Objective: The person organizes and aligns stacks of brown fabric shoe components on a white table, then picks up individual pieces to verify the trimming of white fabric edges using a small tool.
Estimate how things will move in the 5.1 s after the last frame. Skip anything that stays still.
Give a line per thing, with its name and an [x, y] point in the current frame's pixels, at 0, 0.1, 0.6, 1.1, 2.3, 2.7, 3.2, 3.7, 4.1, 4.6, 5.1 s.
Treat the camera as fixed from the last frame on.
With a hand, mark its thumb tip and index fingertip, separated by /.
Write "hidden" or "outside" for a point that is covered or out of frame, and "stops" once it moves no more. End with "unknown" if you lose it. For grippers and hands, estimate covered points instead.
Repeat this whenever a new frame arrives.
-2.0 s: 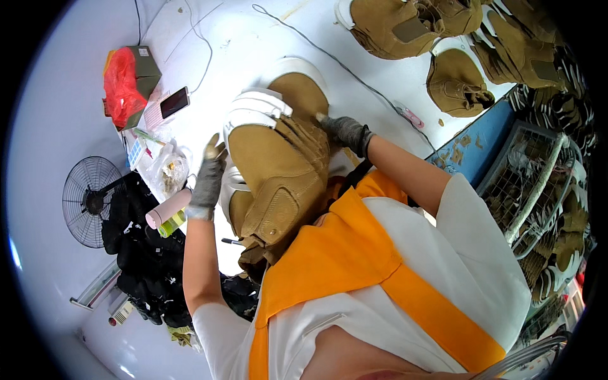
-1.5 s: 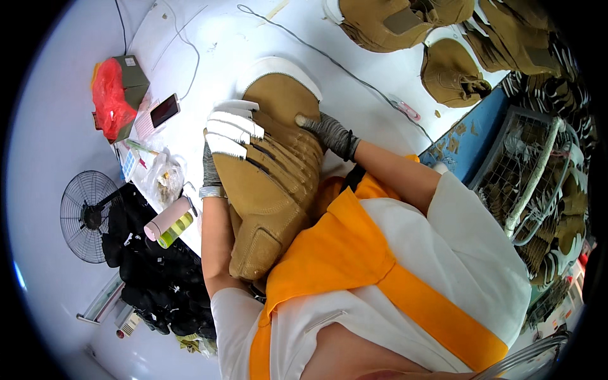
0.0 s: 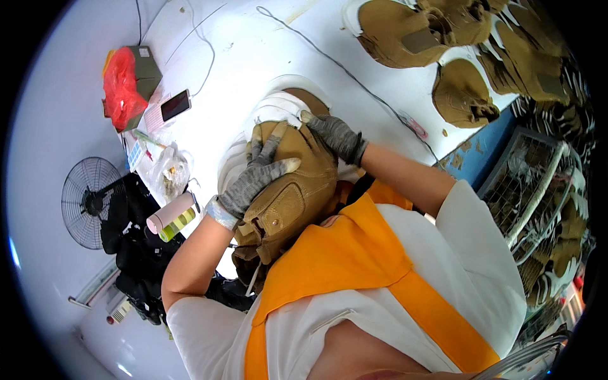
stack of brown shoe uppers: [293, 176] [294, 171] [294, 168] [272, 205] [283, 225] [283, 225] [275, 194] [278, 169] [278, 186] [275, 202] [258, 175]
stack of brown shoe uppers: [249, 255] [249, 255] [249, 255] [264, 281] [262, 295] [264, 296] [237, 290] [234, 277] [233, 281] [240, 285] [252, 274]
pink-handled thread snips: [414, 125] [414, 125] [414, 125] [414, 125] [423, 95] [273, 261] [217, 225] [188, 190] [191, 203] [216, 225] [207, 207]
white tie strip: [254, 277] [254, 277] [254, 277] [254, 277] [263, 282] [260, 289] [244, 262] [230, 234] [220, 241] [236, 261] [237, 252]
left hand: [298, 174]/[292, 133] [306, 163]/[299, 126] [304, 129]/[302, 106] [282, 248]/[247, 217] [256, 255]/[236, 244] [231, 247]/[236, 237] [256, 247]/[214, 248] [229, 229]/[212, 237] [234, 237]/[226, 240] [250, 254]/[243, 252] [242, 229]/[229, 215]
right hand: [301, 116]/[301, 130] [312, 117]/[313, 121] [312, 133]/[313, 111] [286, 185]/[283, 146] [412, 97]/[417, 97] [286, 256]/[267, 256] [224, 218]/[234, 199] [203, 196]/[210, 167] [203, 193]/[210, 181] [228, 186]/[239, 195] [216, 183]/[216, 197]

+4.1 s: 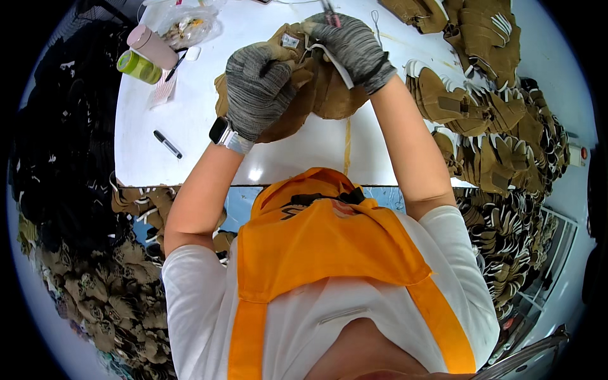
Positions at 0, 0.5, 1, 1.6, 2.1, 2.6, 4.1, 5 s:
stack of brown shoe uppers: [337, 87] [338, 91] [358, 60] stops
stack of brown shoe uppers: [271, 100] [294, 101] [302, 109] [305, 106] [296, 103] [294, 106] [300, 102] [298, 101]
pink-handled thread snips: [331, 14] [390, 37] [376, 28] [349, 21] [336, 83] [340, 69] [325, 67] [329, 65]
white tie strip: [321, 52] [332, 70] [322, 69] [314, 61] [304, 69] [308, 69] [302, 66] [309, 69]
left hand: [297, 74]/[293, 67] [296, 101]/[288, 94] [309, 77]/[306, 59] [317, 73]/[305, 57] [297, 71]/[294, 55] [312, 80]/[303, 50] [304, 75]/[310, 45] [311, 77]/[313, 43]
right hand: [308, 28]/[307, 32] [363, 40]/[364, 51] [349, 31]/[339, 36] [317, 39]/[310, 32] [329, 100]/[326, 93] [337, 83]/[340, 69] [327, 79]/[331, 74] [324, 69]/[322, 69]

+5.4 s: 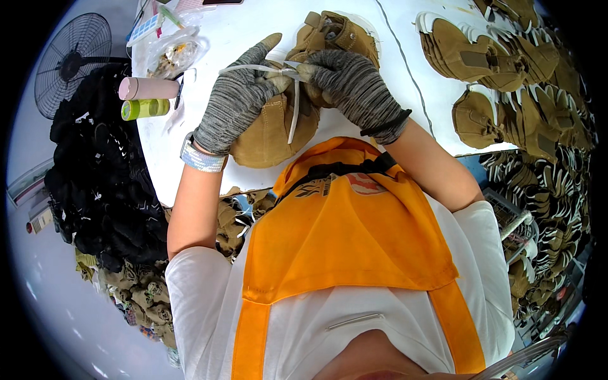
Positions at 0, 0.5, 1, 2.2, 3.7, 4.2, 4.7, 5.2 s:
stack of brown shoe uppers: [334, 40] [334, 40] [337, 44] [340, 57] stops
stack of brown shoe uppers: [272, 123] [274, 124] [277, 125] [282, 133] [288, 139] [288, 139] [288, 136] [284, 136]
pink-handled thread snips: [295, 66] [304, 70] [347, 75] [355, 64] [348, 125] [311, 109] [310, 96] [308, 95]
white tie strip: [287, 72] [293, 74] [293, 82] [312, 90] [294, 106] [284, 103] [280, 97] [276, 98]
left hand: [288, 82]/[280, 41] [287, 80]/[281, 70] [289, 89]/[283, 80] [294, 97]/[281, 83] [288, 115]/[286, 100] [285, 108]/[288, 97] [290, 100]/[289, 92] [280, 99]/[283, 90]
right hand: [302, 73]/[303, 71] [312, 81]/[310, 86] [316, 89]/[315, 70] [333, 93]/[320, 77] [326, 125]/[319, 114] [321, 132]/[316, 112] [323, 107]/[326, 96] [319, 112]/[319, 96]

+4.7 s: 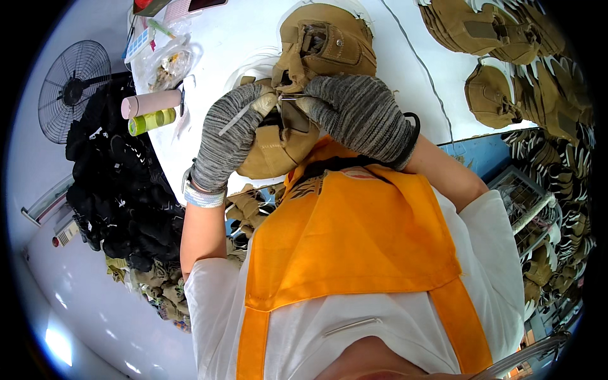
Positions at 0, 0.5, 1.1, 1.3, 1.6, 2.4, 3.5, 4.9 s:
left hand: [271, 105]/[271, 94] [261, 105]/[267, 93] [263, 112]/[272, 92] [263, 109]/[268, 92] [265, 103]/[266, 91] [260, 112]/[264, 92] [267, 103]/[269, 92] [271, 105]/[272, 96]
right hand: [307, 107]/[311, 92] [302, 112]/[302, 94] [304, 118]/[299, 101] [306, 116]/[295, 100] [306, 113]/[305, 100] [297, 115]/[292, 98] [313, 130]/[292, 97] [300, 112]/[306, 93]

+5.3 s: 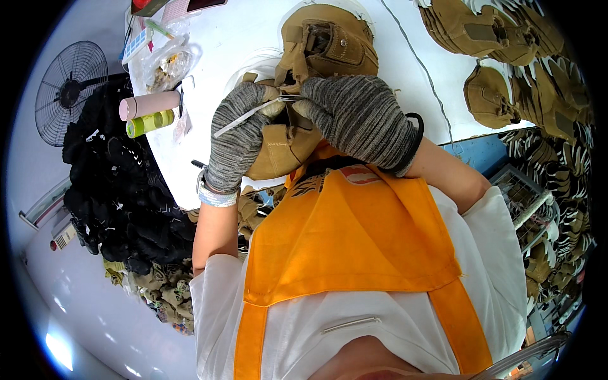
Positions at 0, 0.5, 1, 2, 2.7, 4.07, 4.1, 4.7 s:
right hand: [303, 110]/[310, 95] [301, 113]/[304, 99] [297, 117]/[293, 103] [303, 134]/[297, 100] [305, 114]/[305, 96] [306, 124]/[301, 101] [306, 124]/[301, 100] [313, 127]/[304, 107]

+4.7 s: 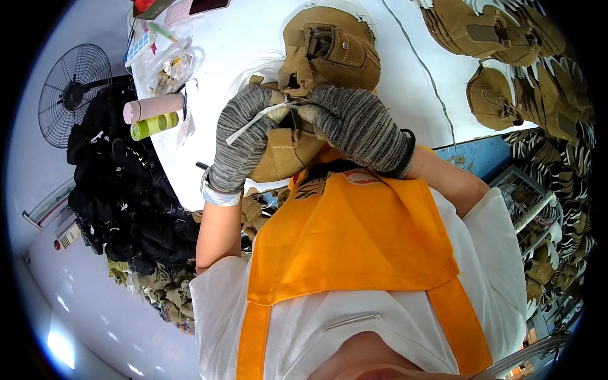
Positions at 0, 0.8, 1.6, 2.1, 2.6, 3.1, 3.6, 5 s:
stack of brown shoe uppers: [285, 147] [285, 149] [286, 151] [287, 152] [286, 151] [288, 155] [285, 160] [268, 158]
pink-handled thread snips: [299, 103] [297, 107] [301, 105] [303, 104] [301, 107] [322, 109] [334, 102] [340, 112]
white tie strip: [270, 110] [269, 111] [274, 114] [276, 114] [275, 114] [280, 117] [292, 123] [291, 130]
left hand: [278, 114]/[281, 100] [280, 113]/[283, 101] [285, 114]/[282, 104] [288, 112]/[285, 103] [286, 114]/[287, 103] [285, 115]/[284, 104] [287, 113]/[292, 105] [286, 109]/[289, 91]
right hand: [315, 132]/[306, 111] [306, 127]/[298, 111] [317, 131]/[309, 111] [317, 136]/[310, 111] [309, 136]/[303, 109] [320, 122]/[316, 103] [319, 123]/[311, 107] [312, 115]/[317, 107]

